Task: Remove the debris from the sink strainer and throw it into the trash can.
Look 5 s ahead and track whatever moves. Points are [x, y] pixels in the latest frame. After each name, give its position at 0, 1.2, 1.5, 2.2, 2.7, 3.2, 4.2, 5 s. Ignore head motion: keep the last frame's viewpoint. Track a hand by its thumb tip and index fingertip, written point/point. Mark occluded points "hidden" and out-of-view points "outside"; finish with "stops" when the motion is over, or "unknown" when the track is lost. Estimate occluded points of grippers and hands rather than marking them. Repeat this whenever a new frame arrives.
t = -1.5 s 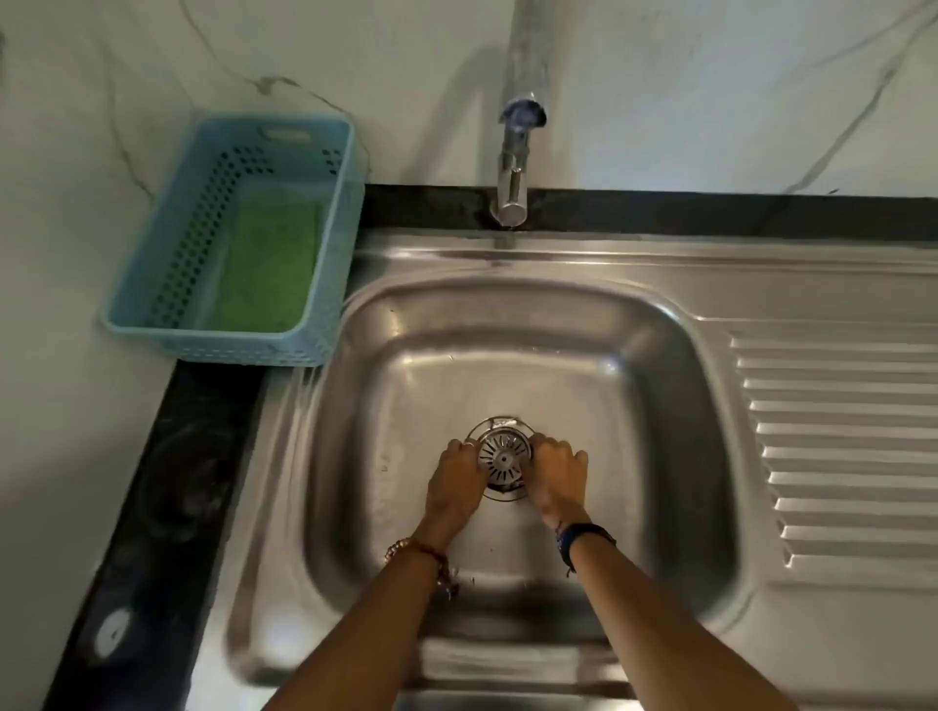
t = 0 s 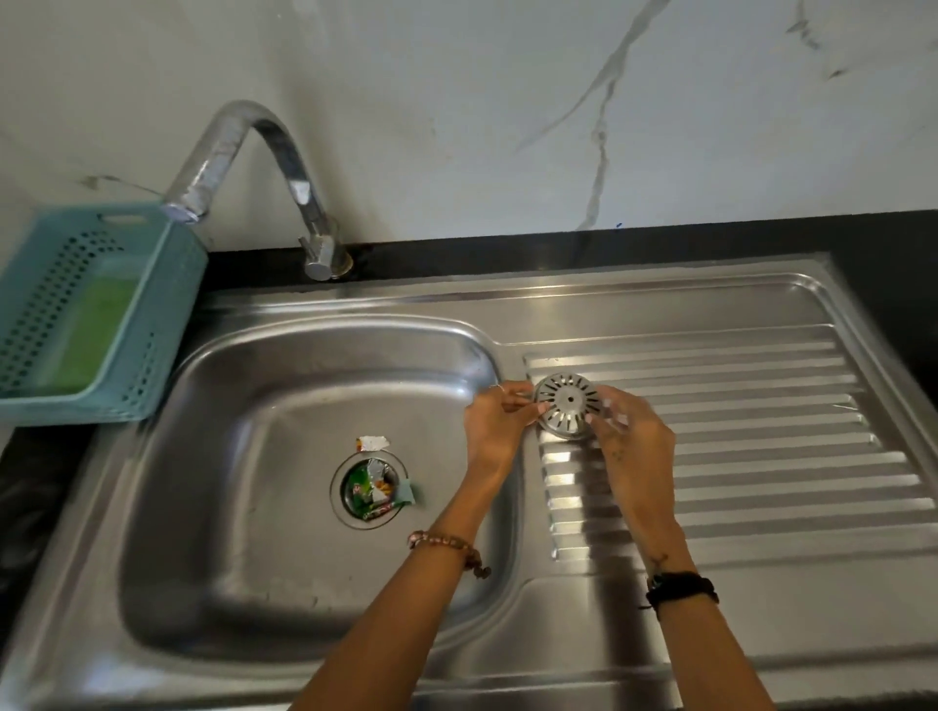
light blue wrapper scraps: [396, 494] [371, 485] [279, 555] outside outside stops
white and silver foil wrapper: [372, 443] [372, 443] [372, 443] [372, 443] [372, 443] [372, 443] [379, 440] outside
left hand: [541, 406]/[531, 390] [323, 485]/[329, 479] [180, 628]/[183, 600] outside outside outside [360, 444]/[360, 435] outside
right hand: [595, 410]/[602, 384] [389, 479]/[393, 483] [286, 580]/[277, 586] outside outside outside [377, 463]/[384, 469] outside

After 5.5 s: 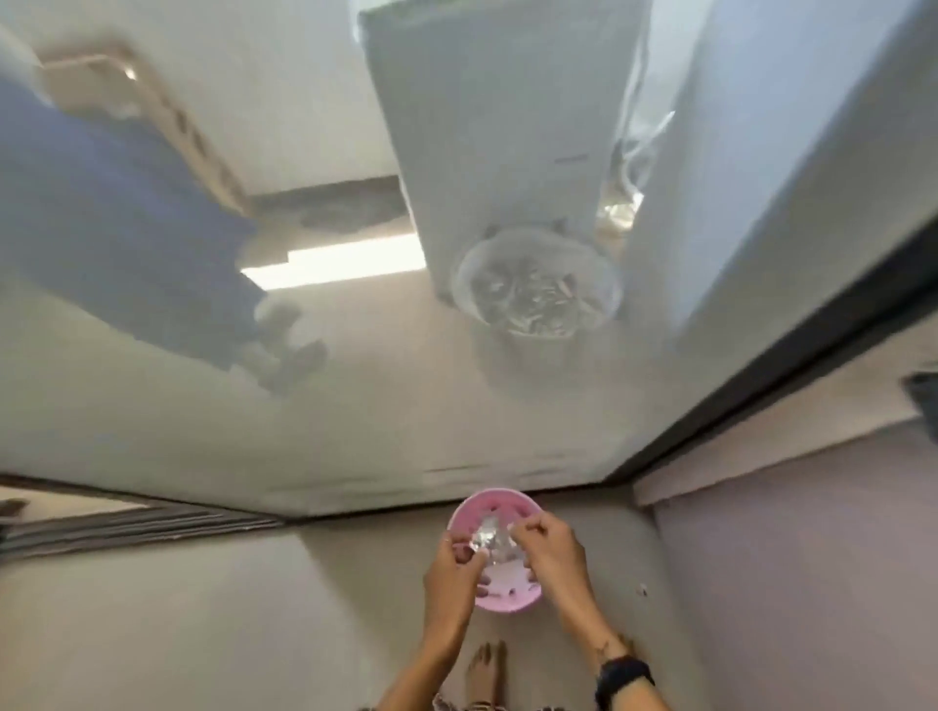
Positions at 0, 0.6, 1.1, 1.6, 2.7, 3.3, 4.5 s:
green candy wrapper: outside outside outside outside outside [554, 562] [523, 591]
left hand: [482, 555]/[478, 545] [479, 558]/[482, 547] outside outside outside [539, 572]/[548, 576] outside
right hand: [514, 528]/[511, 530] [511, 539]/[505, 546] outside outside outside [568, 549]/[571, 560] outside

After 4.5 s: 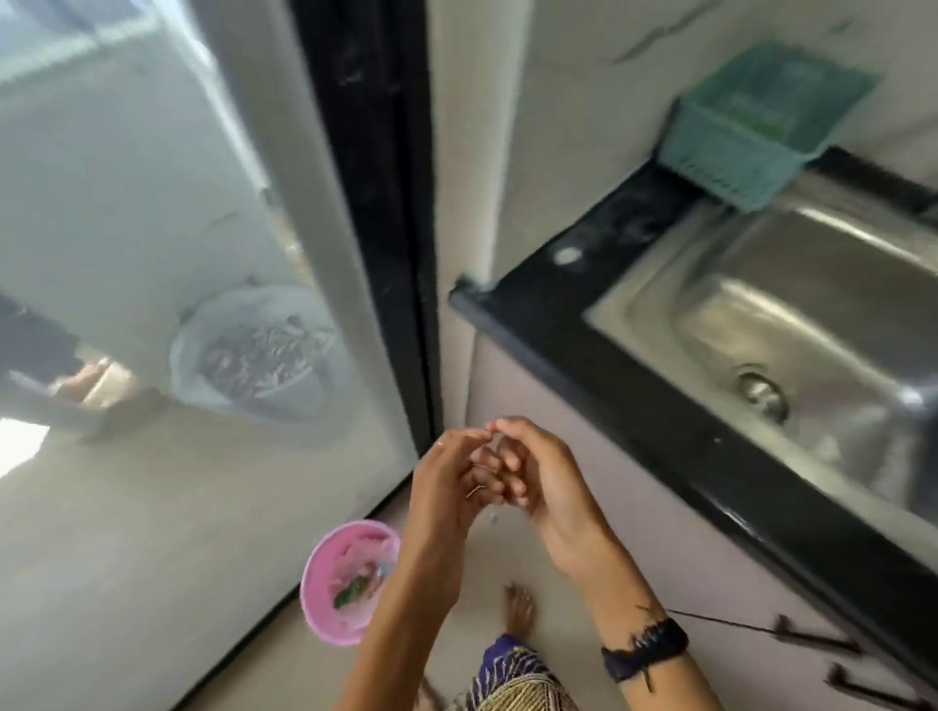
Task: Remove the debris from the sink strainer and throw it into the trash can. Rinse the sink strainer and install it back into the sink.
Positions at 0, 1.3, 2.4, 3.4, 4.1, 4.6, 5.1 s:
small silvery wrapper scrap: [761, 393] [761, 388] [334, 595] hidden hidden hidden hidden
left hand: [492, 436]/[511, 449] [754, 384]/[756, 385] [322, 621]/[323, 619] [394, 529]/[410, 540] outside outside outside
right hand: [492, 425]/[498, 460] [764, 395]/[759, 392] [340, 584]/[346, 587] [393, 510]/[397, 529] outside outside outside

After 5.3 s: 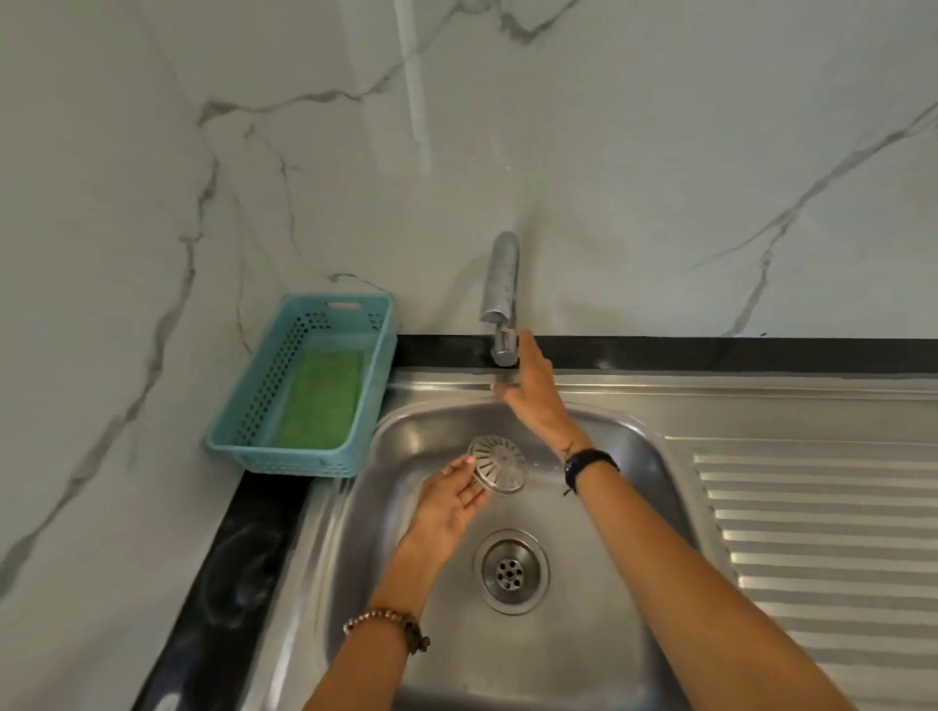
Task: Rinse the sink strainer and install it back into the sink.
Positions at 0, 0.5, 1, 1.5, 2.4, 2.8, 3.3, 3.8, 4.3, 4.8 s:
round metal sink strainer: [497, 463] [501, 446] [480, 456] [488, 466] [488, 463] [494, 468] [487, 471] [498, 455] [501, 523] [502, 559]
left hand: [478, 461]/[481, 457] [487, 446]/[492, 438] [475, 469]/[485, 457] [476, 471]/[482, 459] [467, 477]/[473, 469] [480, 469]/[477, 464] [482, 466]/[483, 454] [488, 467]/[487, 450] [479, 517]/[488, 510] [483, 556]/[474, 552]
right hand: [492, 383]/[521, 329] [499, 404]/[498, 366] [471, 461]/[467, 440] [512, 483]/[497, 483] [504, 450]/[496, 439] [510, 456]/[503, 452] [491, 452]/[479, 446] [497, 319]/[482, 331] [516, 521]/[510, 514] [521, 549]/[530, 541]

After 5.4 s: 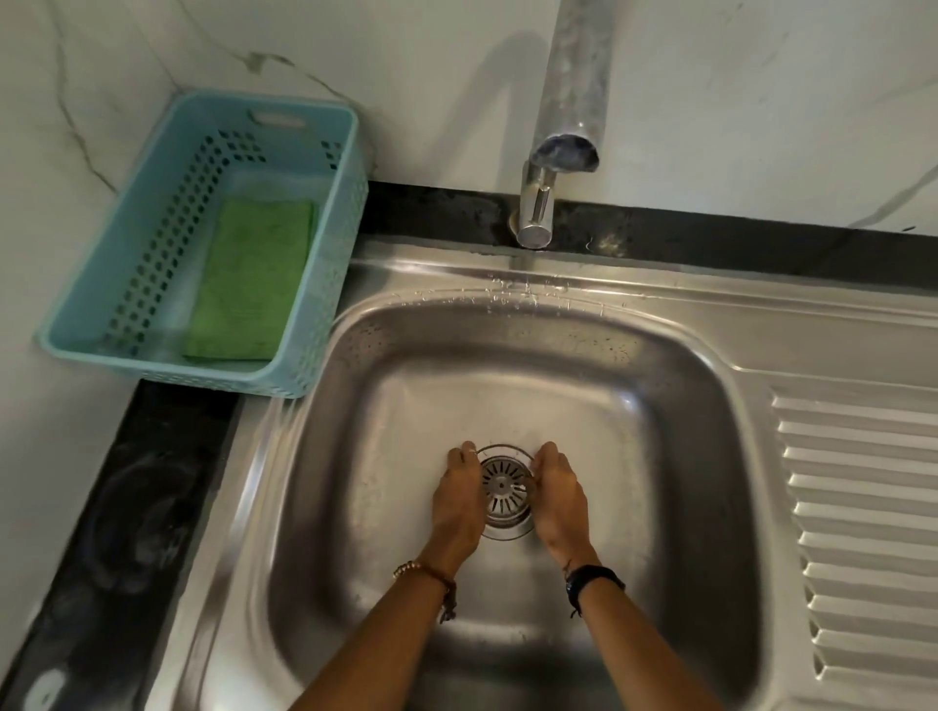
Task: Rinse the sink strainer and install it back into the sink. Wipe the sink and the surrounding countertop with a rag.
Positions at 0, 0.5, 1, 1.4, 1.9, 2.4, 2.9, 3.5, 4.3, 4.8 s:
teal plastic basket: [220, 246] [220, 246] [220, 246] [236, 253] [243, 254] [251, 247] [256, 245] [241, 249] stops
green cleaning rag: [251, 280] [251, 280] [251, 280] [249, 273] [177, 227] [466, 335] [397, 314] [530, 308] [648, 329] [643, 391]
left hand: [469, 482]/[468, 448] [476, 477]/[481, 477] [324, 384]/[339, 348] [190, 314]/[189, 300] [187, 314]/[82, 225] [294, 330]/[292, 319] [304, 352]/[285, 336] [430, 340]/[437, 257] [405, 345]/[419, 260] [562, 382]/[572, 381]
right hand: [532, 473]/[534, 469] [510, 471]/[514, 477] [339, 368]/[324, 351] [194, 259]/[233, 252] [169, 150]/[193, 191] [483, 302]/[474, 277] [324, 325]/[319, 283] [522, 330]/[495, 266] [634, 352]/[609, 276] [686, 438]/[666, 349]

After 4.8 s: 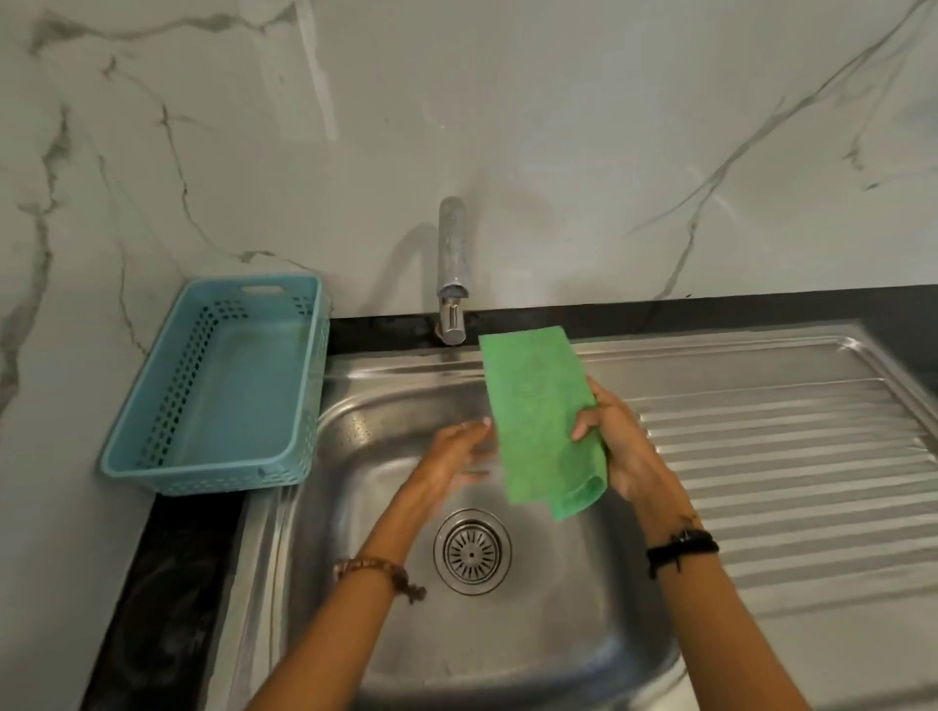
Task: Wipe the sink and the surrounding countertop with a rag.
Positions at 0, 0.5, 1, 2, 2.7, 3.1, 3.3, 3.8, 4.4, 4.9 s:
green cleaning rag: [542, 419] [574, 487] [674, 444] [567, 360] [687, 386] [688, 375] [798, 365] [811, 385] [872, 384] [898, 406]
left hand: [491, 427]/[499, 427] [570, 436]/[589, 450] [577, 390]/[583, 402] [497, 377]/[507, 319] [613, 398]/[591, 351] [638, 398]/[632, 345] [735, 401]/[713, 353] [764, 405]/[756, 356] [840, 415]/[807, 370] [834, 416]/[801, 376]
right hand: [574, 441]/[545, 387] [572, 466]/[559, 428] [683, 445]/[699, 446] [528, 400]/[516, 360] [648, 392]/[646, 361] [656, 386]/[646, 356] [767, 370]/[761, 342] [771, 390]/[757, 360] [844, 385]/[848, 357] [882, 409]/[874, 380]

